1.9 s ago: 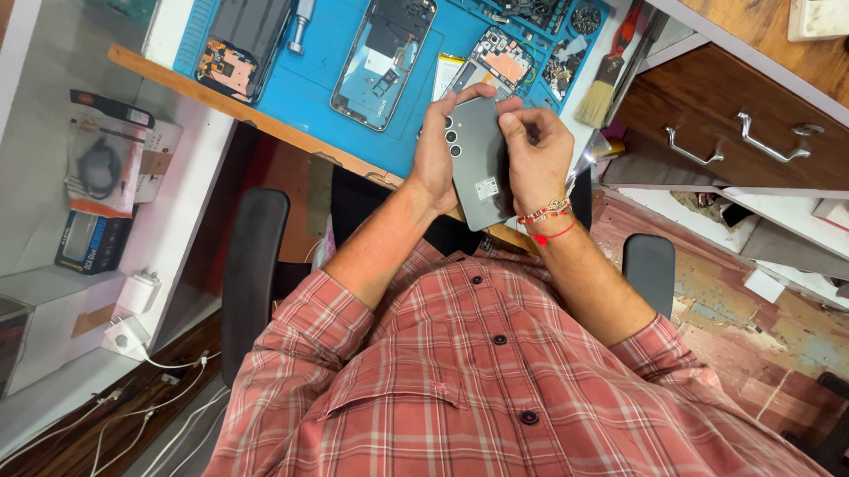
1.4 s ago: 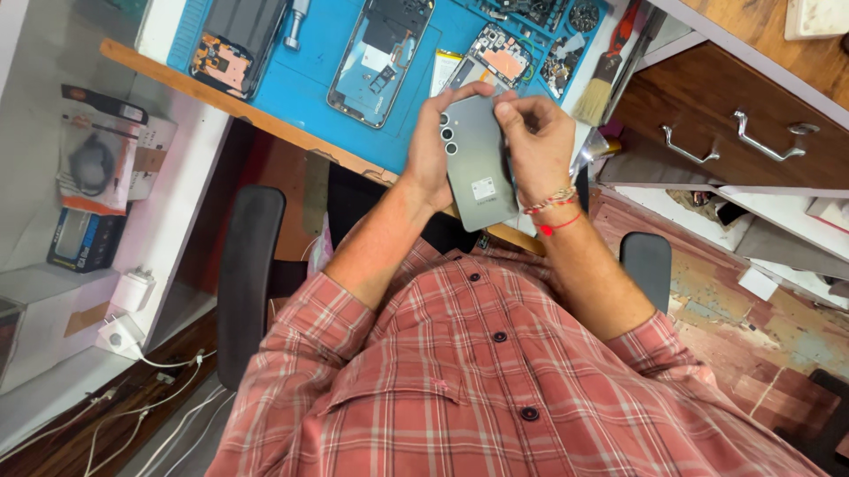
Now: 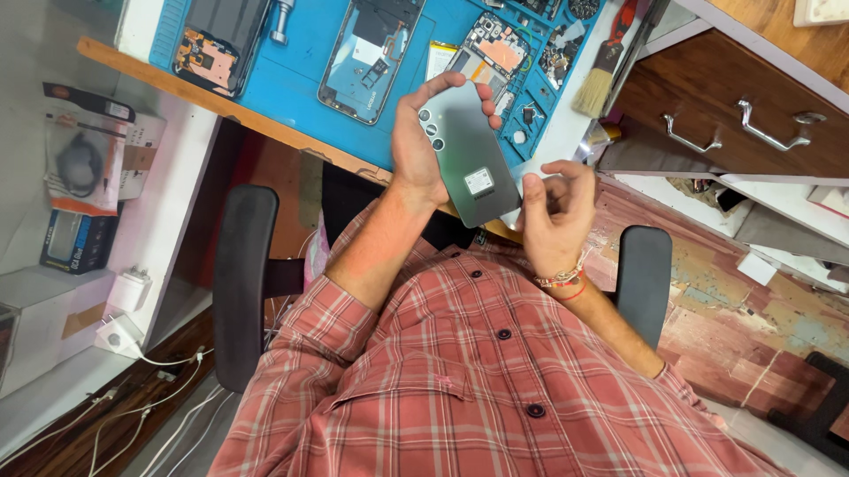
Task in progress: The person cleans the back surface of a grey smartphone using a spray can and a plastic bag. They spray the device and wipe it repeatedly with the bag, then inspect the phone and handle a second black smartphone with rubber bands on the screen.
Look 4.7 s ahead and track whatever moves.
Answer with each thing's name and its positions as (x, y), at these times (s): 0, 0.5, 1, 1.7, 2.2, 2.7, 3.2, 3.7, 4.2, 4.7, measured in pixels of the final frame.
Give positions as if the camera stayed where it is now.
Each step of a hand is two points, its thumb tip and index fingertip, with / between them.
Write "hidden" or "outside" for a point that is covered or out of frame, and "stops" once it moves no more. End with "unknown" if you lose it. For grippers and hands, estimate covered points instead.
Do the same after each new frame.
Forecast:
grey smartphone: (470, 155) (466, 149) (465, 141) (470, 144) (471, 141) (478, 130) (482, 130) (489, 132) (487, 125) (490, 124)
clear plastic sheet: (552, 178) (571, 175) (573, 194) (574, 184) (581, 191) (572, 201) (568, 193) (568, 182) (565, 183) (563, 170)
left hand: (426, 90)/(462, 82) (421, 86)/(454, 74) (411, 84)/(447, 70) (419, 86)/(456, 72) (421, 83)/(455, 70) (423, 70)/(459, 55) (430, 70)/(467, 54) (439, 71)/(481, 55) (442, 61)/(480, 46) (449, 59)/(484, 47)
right hand: (529, 179)/(549, 170) (527, 186)/(520, 216) (523, 199)/(515, 216) (532, 185)/(519, 205) (521, 192)/(511, 209) (510, 200)/(504, 220) (506, 206)/(504, 225) (511, 206)/(522, 229) (509, 198)/(510, 219) (512, 201)/(515, 220)

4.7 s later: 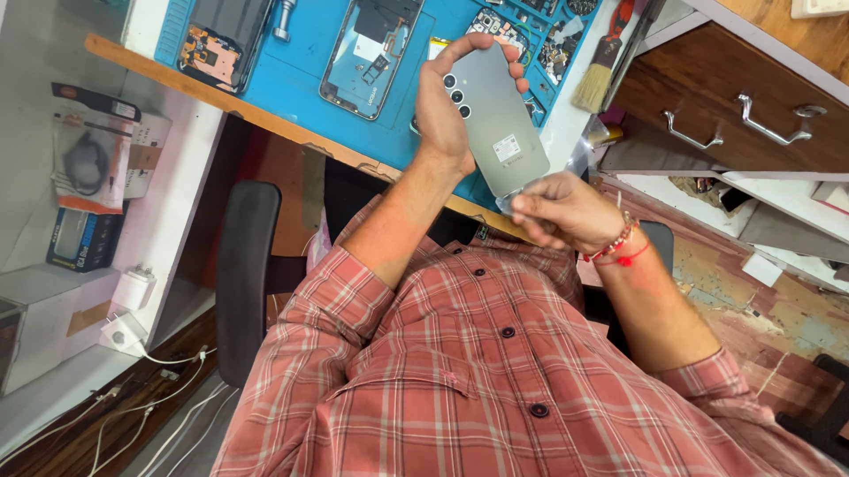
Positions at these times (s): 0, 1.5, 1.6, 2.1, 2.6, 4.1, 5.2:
grey smartphone: (495, 121) (496, 98) (496, 93) (519, 179) (495, 201) (502, 227) (502, 227)
clear plastic sheet: (568, 167) (553, 173) (560, 165) (576, 117) (553, 128) (579, 182) (609, 173)
left hand: (454, 55)/(490, 43) (428, 53)/(454, 26) (415, 60)/(441, 22) (486, 115)/(558, 149) (470, 140)/(517, 128) (491, 153)/(514, 169) (494, 156)/(518, 171)
right hand: (516, 198)/(519, 217) (504, 192)/(494, 191) (526, 185)/(515, 157) (585, 137)/(558, 119) (569, 163)/(553, 159) (558, 202)/(544, 211) (547, 186)/(546, 207)

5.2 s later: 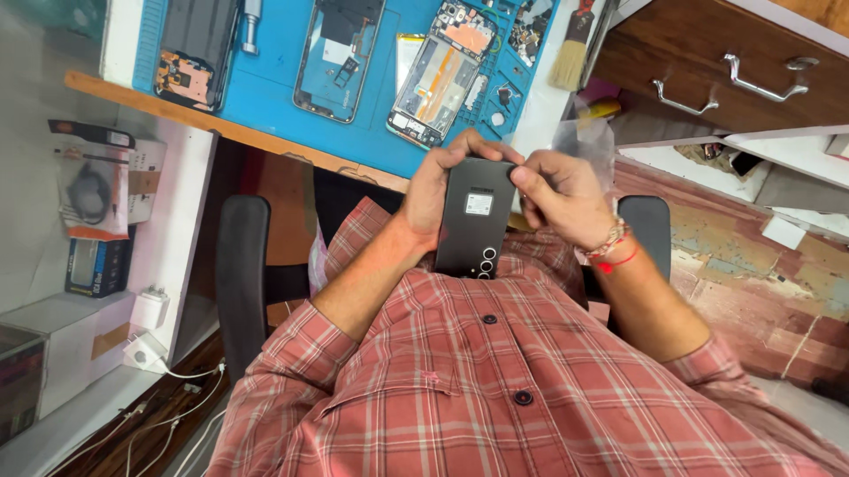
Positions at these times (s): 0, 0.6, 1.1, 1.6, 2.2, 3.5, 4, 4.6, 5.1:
grey smartphone: (476, 219) (480, 215) (485, 219) (478, 214) (484, 219) (476, 211) (458, 201) (452, 200) (454, 117)
clear plastic sheet: (578, 152) (567, 146) (562, 170) (557, 157) (552, 168) (527, 232) (528, 229) (531, 249) (520, 181)
left hand: (460, 147)/(485, 161) (466, 146)/(496, 159) (474, 153)/(501, 165) (466, 143)/(494, 156) (475, 151)/(503, 167) (459, 142)/(488, 155) (423, 125)/(462, 139) (414, 127)/(450, 138) (401, 40)/(454, 45)
right hand: (518, 173)/(521, 193) (525, 191)/(543, 210) (517, 216)/(543, 237) (516, 197)/(525, 218) (525, 226)/(542, 241) (510, 267)/(521, 275) (497, 220)/(497, 220) (501, 252)/(514, 257) (492, 162)/(496, 165)

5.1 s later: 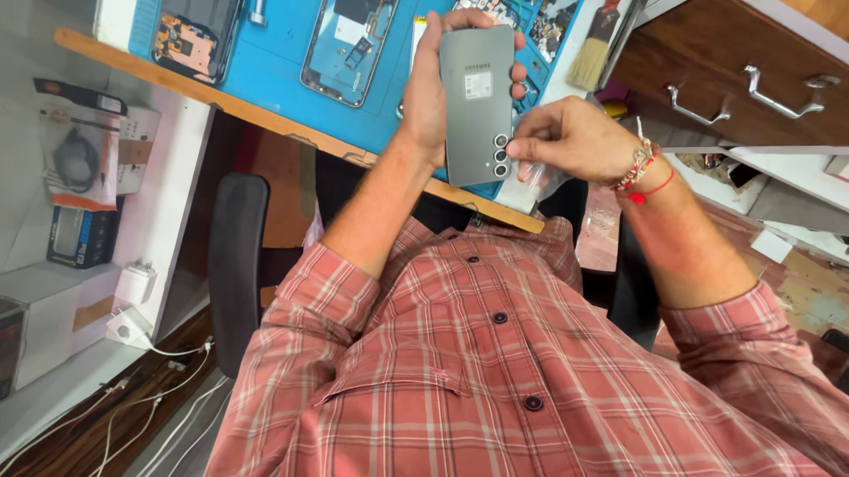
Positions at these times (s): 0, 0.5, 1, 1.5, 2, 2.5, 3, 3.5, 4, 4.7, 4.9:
grey smartphone: (478, 105) (479, 102) (479, 104) (477, 103) (466, 98) (478, 139) (490, 165) (509, 204) (532, 210) (495, 109) (493, 120)
clear plastic sheet: (537, 176) (538, 176) (537, 184) (540, 197) (568, 190) (607, 127) (581, 124) (561, 139) (601, 152) (563, 178) (564, 176)
left hand: (431, 18)/(486, 29) (436, 10)/(487, 23) (434, 15)/(484, 29) (429, 12)/(480, 24) (411, 9)/(462, 17) (452, 26)/(495, 59) (485, 57)/(525, 98) (507, 106)/(566, 169) (471, 132)/(548, 184) (432, 40)/(474, 33) (432, 48)/(487, 39)
right hand: (512, 154)/(514, 157) (510, 163)/(515, 172) (515, 176)/(523, 188) (517, 183)/(521, 194) (558, 176)/(550, 179) (591, 115)/(594, 100) (570, 119)/(578, 99) (553, 141)/(555, 135) (578, 152)/(573, 149) (543, 153)/(548, 152) (534, 153)/(536, 153)

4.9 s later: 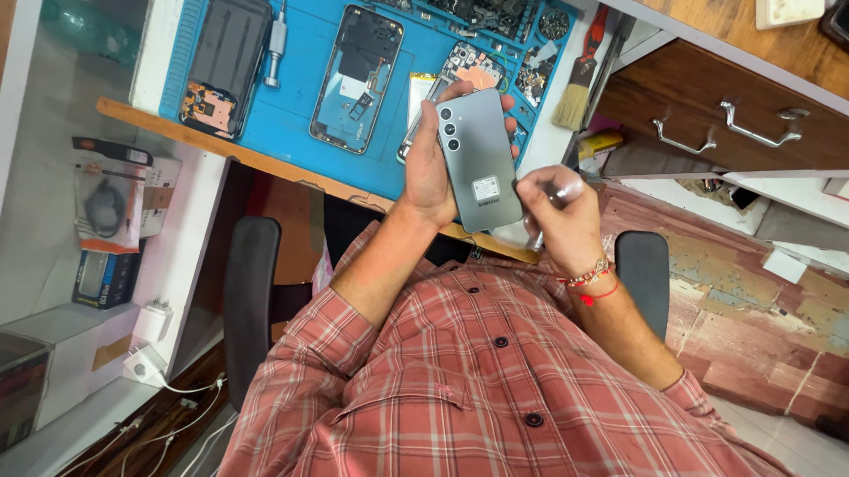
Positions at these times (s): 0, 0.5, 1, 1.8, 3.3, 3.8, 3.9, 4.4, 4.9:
grey smartphone: (480, 160) (490, 173) (492, 173) (494, 177) (472, 173) (437, 160) (435, 160) (436, 140) (439, 143)
clear plastic sheet: (550, 208) (551, 169) (552, 157) (552, 152) (462, 88) stops
yellow spray can: hidden hidden hidden hidden hidden outside outside (673, 41) (561, 194)
left hand: (421, 100)/(470, 91) (445, 105)/(487, 111) (452, 104)/(490, 114) (456, 109)/(491, 120) (425, 95)/(467, 107) (374, 92)/(415, 93) (372, 92)/(412, 93) (368, 73)/(409, 71) (370, 76)/(412, 74)
right hand: (522, 187)/(525, 187) (527, 157)/(527, 161) (527, 145)/(526, 149) (531, 132)/(529, 138) (561, 93)/(581, 68) unknown

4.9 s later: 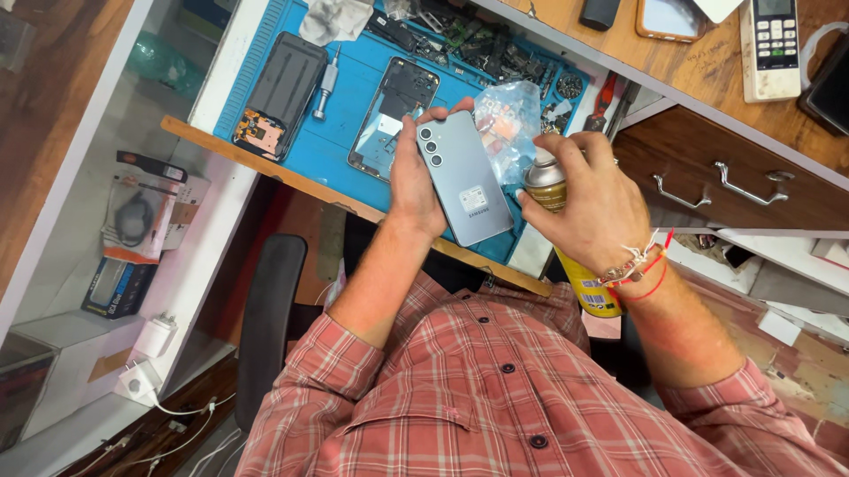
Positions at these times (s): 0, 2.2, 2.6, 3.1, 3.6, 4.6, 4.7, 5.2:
grey smartphone: (464, 179) (468, 199) (473, 206) (479, 211) (489, 215) stops
clear plastic sheet: (507, 130) (507, 130) (529, 163) (535, 168) (553, 175) (565, 164) (567, 164) (573, 179)
left hand: (406, 116)/(445, 117) (418, 143)/(452, 144) (428, 143)/(461, 152) (431, 149)/(465, 159) (449, 149)/(481, 159) (454, 152)/(487, 163) stops
right hand: (523, 200)/(539, 142) (595, 33)/outside (505, 175)/(506, 179) (509, 178)/(506, 184) (514, 193)/(517, 202) (527, 173)/(531, 180) (527, 178)/(530, 183) (521, 200)/(522, 200)

